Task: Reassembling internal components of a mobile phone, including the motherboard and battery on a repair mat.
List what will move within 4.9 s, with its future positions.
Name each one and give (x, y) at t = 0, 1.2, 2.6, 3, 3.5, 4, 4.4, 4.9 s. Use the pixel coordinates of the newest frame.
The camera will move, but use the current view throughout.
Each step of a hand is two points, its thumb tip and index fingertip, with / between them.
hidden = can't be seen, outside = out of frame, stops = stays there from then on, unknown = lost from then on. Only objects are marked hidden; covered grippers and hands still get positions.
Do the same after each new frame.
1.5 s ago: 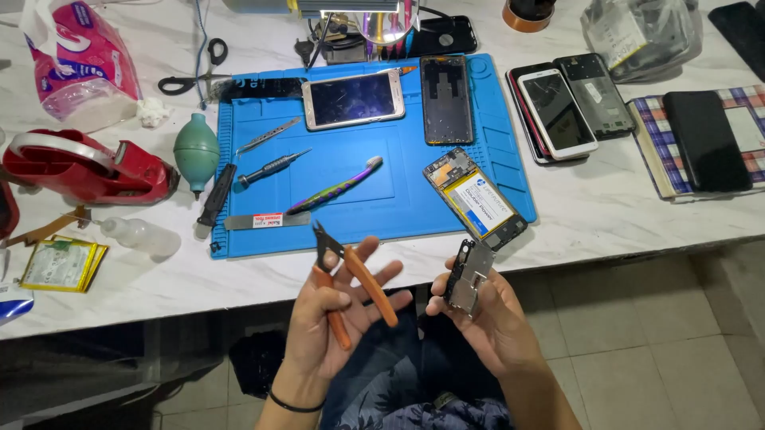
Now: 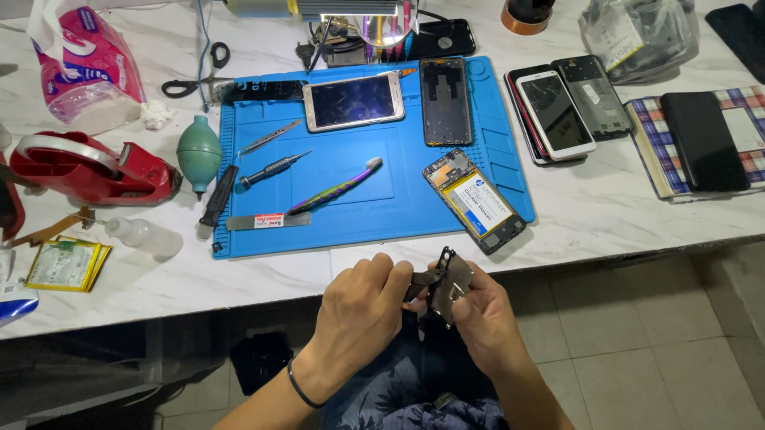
orange-handled flush cutters: (412, 287) (431, 295) (433, 299) (434, 289) (434, 317) (432, 314) (414, 317) (385, 260)
black and silver motherboard cover plate: (451, 285) (461, 272) (463, 293) (461, 286) (459, 274) (459, 279) (515, 270) (502, 278)
left hand: (387, 279)/(398, 281) (409, 299)/(427, 279) (414, 311)/(422, 298) (421, 299)/(417, 288) (425, 344)/(440, 334) (416, 324)/(442, 284) (412, 337)/(418, 337) (384, 288)/(390, 244)
right hand: (460, 306)/(429, 267) (511, 257)/(434, 258) (470, 304)/(452, 266) (462, 302)/(455, 260) (458, 283)/(462, 283) (474, 299)/(441, 275) (491, 286)/(519, 256) (488, 305)/(497, 253)

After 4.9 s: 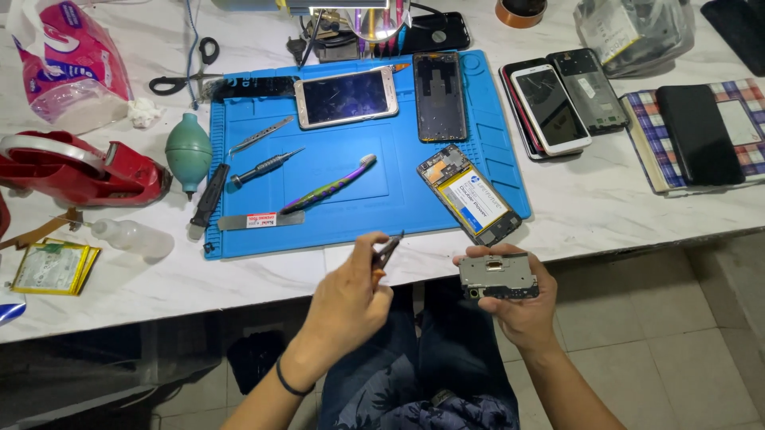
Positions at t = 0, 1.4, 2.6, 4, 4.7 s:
orange-handled flush cutters: (380, 259) (350, 220) (350, 220) (350, 220) (361, 216)
black and silver motherboard cover plate: (498, 276) (469, 300) (426, 304) (442, 313) (451, 267)
left hand: (380, 287)/(385, 243) (455, 342)/(456, 326) (401, 277)/(397, 298) (414, 301)/(401, 327) (368, 241)/(358, 199)
right hand: (485, 304)/(493, 251) (484, 329)/(442, 280) (449, 310)/(436, 326) (453, 305)/(442, 323) (466, 271)/(441, 269)

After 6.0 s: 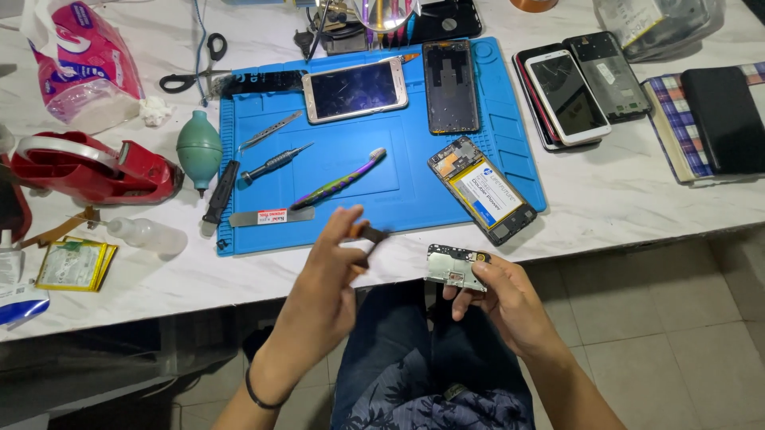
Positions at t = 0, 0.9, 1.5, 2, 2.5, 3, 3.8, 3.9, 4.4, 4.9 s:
orange-handled flush cutters: (362, 241) (407, 270) (415, 273) (422, 279) (397, 271) (415, 335) (425, 336) (424, 336) (421, 332) (419, 332)
black and silver motherboard cover plate: (458, 268) (452, 280) (454, 278) (450, 275) (451, 264) (444, 261) (437, 280) stops
left hand: (344, 276)/(366, 270) (407, 295)/(399, 285) (393, 274)/(387, 286) (406, 285)/(403, 257) (383, 265)/(393, 236) (387, 381)/(436, 340) (396, 381)/(453, 344) (394, 380)/(452, 343) (418, 368)/(451, 337) (411, 369)/(453, 336)
right hand: (475, 264)/(445, 265) (471, 285)/(439, 290) (467, 286)/(433, 287) (466, 283)/(434, 282) (472, 264)/(437, 270) (465, 262)/(433, 283) (466, 280)/(425, 303) (462, 281)/(427, 299) (464, 277)/(419, 295) (465, 281)/(423, 292)

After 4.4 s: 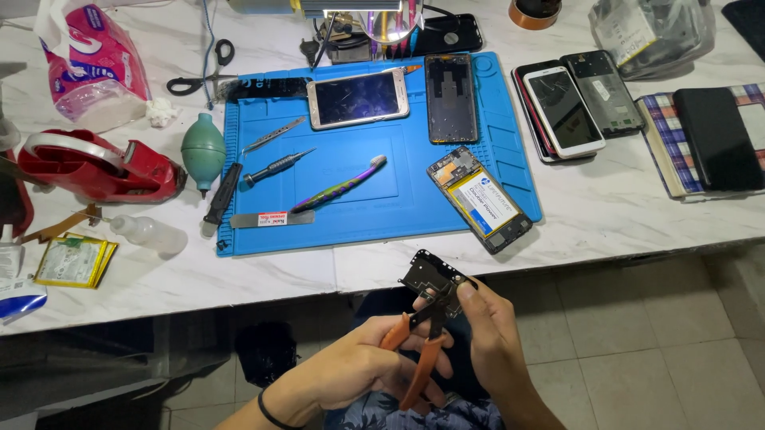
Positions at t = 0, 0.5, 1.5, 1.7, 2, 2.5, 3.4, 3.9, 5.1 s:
orange-handled flush cutters: (420, 337) (417, 337) (409, 328) (409, 329) (401, 338) (392, 346) (406, 373) (373, 291) (407, 291)
black and silver motherboard cover plate: (436, 281) (436, 283) (423, 284) (422, 290) (411, 294) (399, 311) (428, 300) (430, 313) (430, 326)
left hand: (415, 373)/(448, 343) (408, 374)/(451, 342) (392, 370)/(404, 358) (396, 362)/(408, 354) (387, 387)/(409, 365) (390, 393)/(383, 390) (381, 403)/(448, 362) (365, 298)/(371, 299) (335, 248)/(374, 282)
right hand: (463, 283)/(418, 301) (464, 287)/(422, 297) (447, 285)/(414, 302) (447, 287)/(431, 319) (431, 291)/(409, 315) (423, 306)/(397, 322) (448, 286)/(451, 333) (438, 291)/(439, 336) (438, 299)/(445, 352)

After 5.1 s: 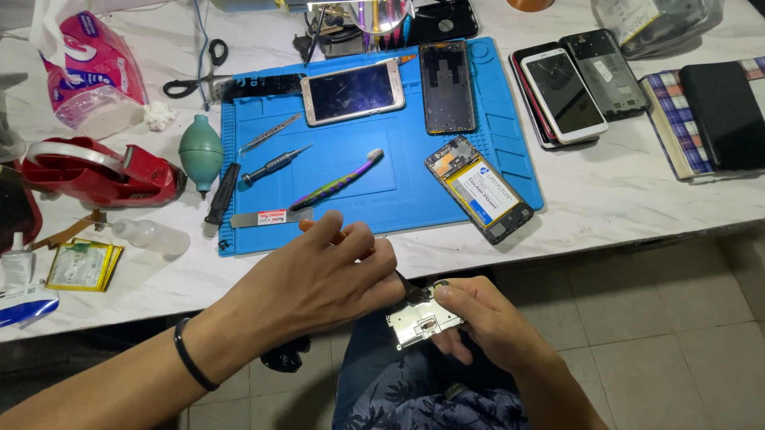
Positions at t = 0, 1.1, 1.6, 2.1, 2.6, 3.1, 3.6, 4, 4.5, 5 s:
orange-handled flush cutters: (400, 284) (395, 324) (413, 321) (410, 318) (405, 319) (400, 320) (440, 340) (435, 339) (423, 330) (420, 331)
black and silver motherboard cover plate: (424, 318) (421, 272) (426, 272) (424, 273) (423, 273) (478, 232) (488, 217) (467, 222) (436, 268) (433, 277)
left hand: (326, 243)/(366, 276) (380, 357)/(433, 316) (382, 362)/(444, 319) (387, 350)/(440, 319) (383, 352)/(438, 339) (378, 349)/(402, 310) (441, 338)/(438, 322) (423, 391)/(459, 340) (399, 388)/(462, 321) (382, 391)/(464, 330)
right hand: (432, 291)/(441, 343) (445, 271)/(436, 314) (453, 272)/(453, 308) (453, 272)/(437, 303) (450, 276)/(436, 316) (502, 247)/(472, 220) (502, 230)/(474, 238) (494, 226)/(458, 223) (465, 269)/(431, 278) (460, 274)/(440, 300)

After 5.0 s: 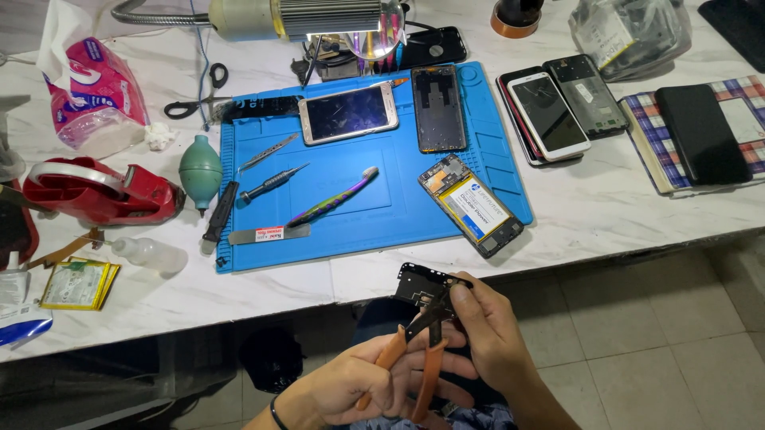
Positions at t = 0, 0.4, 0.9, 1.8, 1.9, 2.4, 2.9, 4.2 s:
orange-handled flush cutters: (418, 344) (417, 342) (412, 342) (407, 342) (406, 341) (393, 343) (403, 345) (404, 367)
black and silver motherboard cover plate: (430, 290) (428, 291) (423, 291) (425, 296) (424, 297) (418, 305) (429, 300) (449, 334)
left hand: (382, 405)/(462, 343) (387, 404)/(460, 342) (390, 397)/(453, 340) (390, 397)/(421, 372) (388, 392)/(406, 375) (383, 377)/(403, 367) (387, 387)/(417, 370) (386, 402)/(400, 396)
right hand: (457, 288)/(438, 314) (453, 291)/(438, 316) (451, 292)/(429, 311) (449, 295)/(430, 317) (448, 292)/(438, 321) (436, 293)/(440, 324) (448, 289)/(414, 291) (450, 318)/(484, 346)

